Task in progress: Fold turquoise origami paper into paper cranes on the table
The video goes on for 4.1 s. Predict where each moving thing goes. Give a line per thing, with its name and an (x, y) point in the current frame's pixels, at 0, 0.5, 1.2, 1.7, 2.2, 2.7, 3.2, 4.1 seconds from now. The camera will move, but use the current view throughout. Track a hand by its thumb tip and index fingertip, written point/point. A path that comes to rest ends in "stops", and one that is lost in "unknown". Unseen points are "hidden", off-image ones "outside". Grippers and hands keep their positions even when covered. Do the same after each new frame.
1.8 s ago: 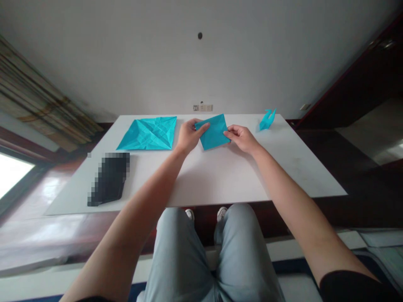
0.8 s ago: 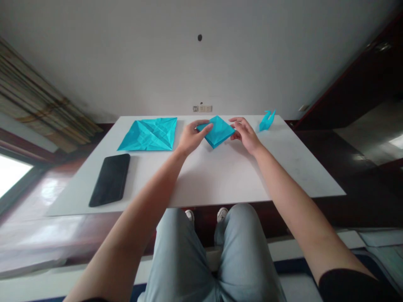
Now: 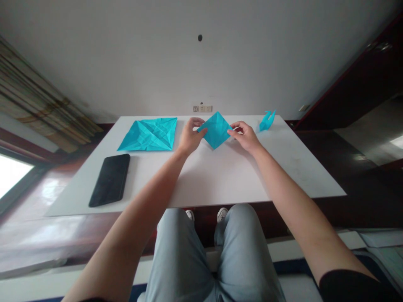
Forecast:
partly folded turquoise origami paper: (216, 130) (222, 147) (215, 148) (214, 155) (213, 151) (223, 144) (225, 129) (221, 149)
left hand: (205, 130)/(203, 123) (219, 129)/(218, 127) (210, 143)/(208, 136) (211, 141)/(216, 140) (212, 138)/(211, 138) (219, 135)/(211, 138) (210, 128)/(212, 126) (213, 151)/(216, 135)
right hand: (225, 131)/(230, 130) (228, 138)/(232, 139) (224, 134)/(228, 133) (220, 142)/(222, 138) (229, 131)/(234, 128) (223, 133)/(223, 141) (233, 126)/(232, 126) (224, 134)/(223, 132)

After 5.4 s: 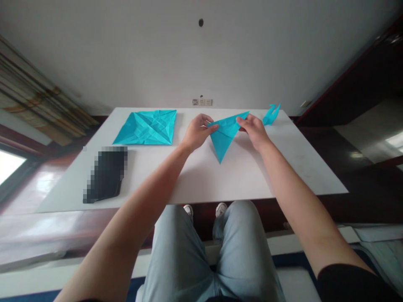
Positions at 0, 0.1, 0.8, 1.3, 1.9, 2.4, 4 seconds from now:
partly folded turquoise origami paper: (224, 134) (225, 134) (220, 126) (228, 132) (227, 127) (224, 131) (209, 137)
left hand: (218, 127)/(211, 124) (220, 124)/(211, 123) (212, 116)/(208, 121) (219, 120)/(213, 124) (227, 142)/(223, 114) (217, 129)/(219, 120) (214, 120)/(205, 118)
right hand: (234, 118)/(237, 122) (229, 125)/(229, 130) (225, 132)/(225, 129) (222, 133)/(221, 130) (224, 130)/(223, 121) (226, 129)/(225, 117) (221, 128)/(215, 125)

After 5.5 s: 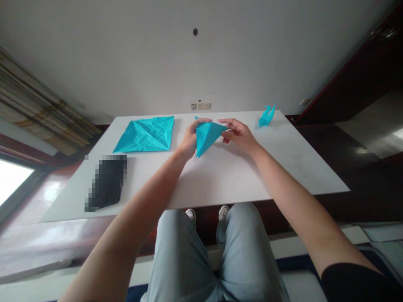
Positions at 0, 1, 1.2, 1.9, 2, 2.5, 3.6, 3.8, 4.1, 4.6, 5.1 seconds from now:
partly folded turquoise origami paper: (207, 135) (206, 138) (206, 139) (207, 138) (210, 138) (211, 137) (216, 150) (217, 152) (217, 151) (216, 145) (212, 125)
right hand: (219, 134)/(217, 123) (217, 140)/(214, 127) (216, 144)/(212, 128) (217, 139)/(216, 129) (216, 140)/(214, 129) (215, 140)/(213, 126) (220, 152)/(215, 144) (219, 141)/(216, 144) (219, 152)/(220, 142) (218, 142)/(223, 134) (223, 130)/(221, 129)

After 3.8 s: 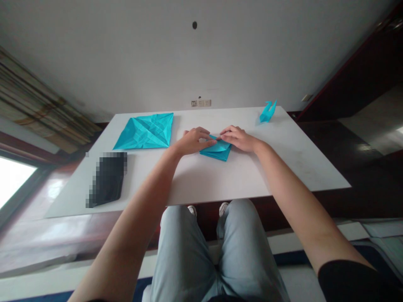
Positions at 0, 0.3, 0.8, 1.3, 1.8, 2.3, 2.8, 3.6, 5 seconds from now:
partly folded turquoise origami paper: (217, 148) (217, 148) (217, 142) (212, 121) (219, 119) (219, 121) (219, 123) (213, 134) (221, 143)
left hand: (216, 142)/(213, 142) (214, 154)/(205, 135) (213, 145)/(207, 136) (205, 119)/(202, 117) (218, 135)/(211, 112) (216, 129)/(211, 120) (213, 138)/(216, 124) (209, 142)/(209, 131) (219, 149)/(220, 144)
right hand: (219, 137)/(217, 141) (219, 149)/(220, 138) (218, 139)/(223, 130) (223, 126)/(221, 125) (233, 114)/(228, 113) (227, 122)/(227, 118) (227, 121)/(227, 119) (225, 139)/(220, 131) (222, 139)/(226, 138)

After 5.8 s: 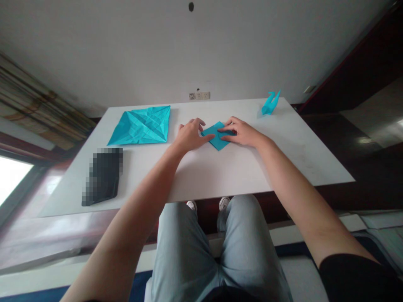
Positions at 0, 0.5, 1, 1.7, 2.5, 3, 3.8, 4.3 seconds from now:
left hand: (212, 135)/(205, 127) (212, 133)/(215, 124) (216, 144)/(216, 135) (209, 135)/(208, 131) (214, 137)/(214, 137) (209, 140)/(208, 137) (212, 144)/(211, 133) (208, 137)/(206, 135)
right hand: (220, 140)/(217, 134) (220, 141)/(216, 137) (220, 142)/(221, 137) (221, 137)/(222, 128) (220, 133)/(219, 134) (225, 125)/(226, 124) (222, 137)/(227, 134) (229, 143)/(224, 134)

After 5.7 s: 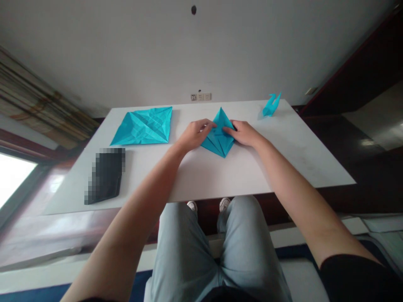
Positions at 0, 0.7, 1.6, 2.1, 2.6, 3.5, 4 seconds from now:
partly folded turquoise origami paper: (220, 136) (218, 138) (217, 146) (216, 147) (214, 141) (219, 130) (221, 128)
left hand: (211, 125)/(215, 128) (214, 132)/(217, 133) (217, 160)/(219, 131) (213, 144)/(207, 137) (211, 133)/(208, 131) (209, 124)/(213, 123) (212, 128)/(217, 121)
right hand: (221, 129)/(224, 131) (223, 137)/(221, 129) (218, 144)/(216, 130) (218, 143)/(219, 129) (218, 144)/(223, 133) (227, 122)/(223, 126) (226, 119)/(222, 119)

